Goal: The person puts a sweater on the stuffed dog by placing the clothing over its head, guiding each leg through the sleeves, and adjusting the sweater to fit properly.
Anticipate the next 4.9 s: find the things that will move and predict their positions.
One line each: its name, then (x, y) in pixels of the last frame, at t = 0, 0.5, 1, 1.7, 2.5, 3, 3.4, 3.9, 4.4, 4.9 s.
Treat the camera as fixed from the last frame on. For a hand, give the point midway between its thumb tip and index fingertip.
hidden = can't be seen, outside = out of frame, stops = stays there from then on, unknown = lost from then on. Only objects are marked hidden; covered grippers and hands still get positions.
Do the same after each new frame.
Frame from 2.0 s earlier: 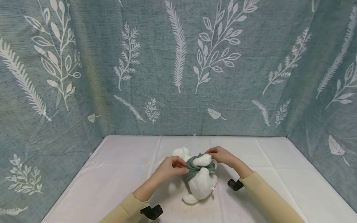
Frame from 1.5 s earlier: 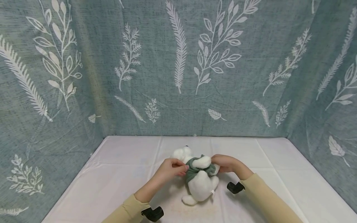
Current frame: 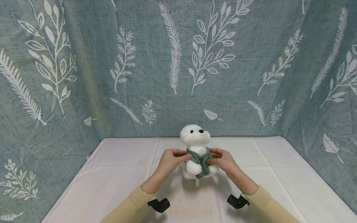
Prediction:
white stuffed dog: (197, 155) (198, 154) (197, 162) (197, 163) (198, 164) (196, 165) (193, 161) stops
small green sweater: (200, 161) (199, 162) (199, 173) (199, 174) (199, 174) (199, 173) (194, 168) (193, 166) stops
left hand: (182, 153) (182, 155) (181, 162) (179, 161) (190, 145) (183, 143) (176, 137) (174, 135) (179, 148) (181, 145)
right hand: (199, 153) (200, 155) (200, 165) (201, 164) (190, 144) (196, 146) (200, 152) (202, 156) (195, 167) (195, 166)

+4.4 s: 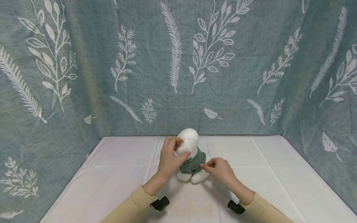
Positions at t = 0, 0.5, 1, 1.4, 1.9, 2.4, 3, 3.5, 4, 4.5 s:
left hand: (179, 146) (181, 144) (183, 137) (182, 138) (182, 139) (184, 140) (183, 142) (183, 142) (183, 142) (175, 130)
right hand: (195, 166) (195, 164) (200, 169) (203, 168) (202, 157) (205, 162) (196, 153) (195, 153) (194, 153) (196, 145)

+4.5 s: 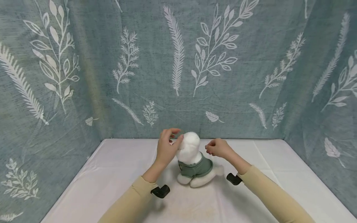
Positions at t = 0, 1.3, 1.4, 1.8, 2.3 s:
left hand: (176, 133) (173, 138) (173, 139) (176, 142) (178, 147)
right hand: (197, 148) (187, 152) (187, 152) (192, 153) (196, 154)

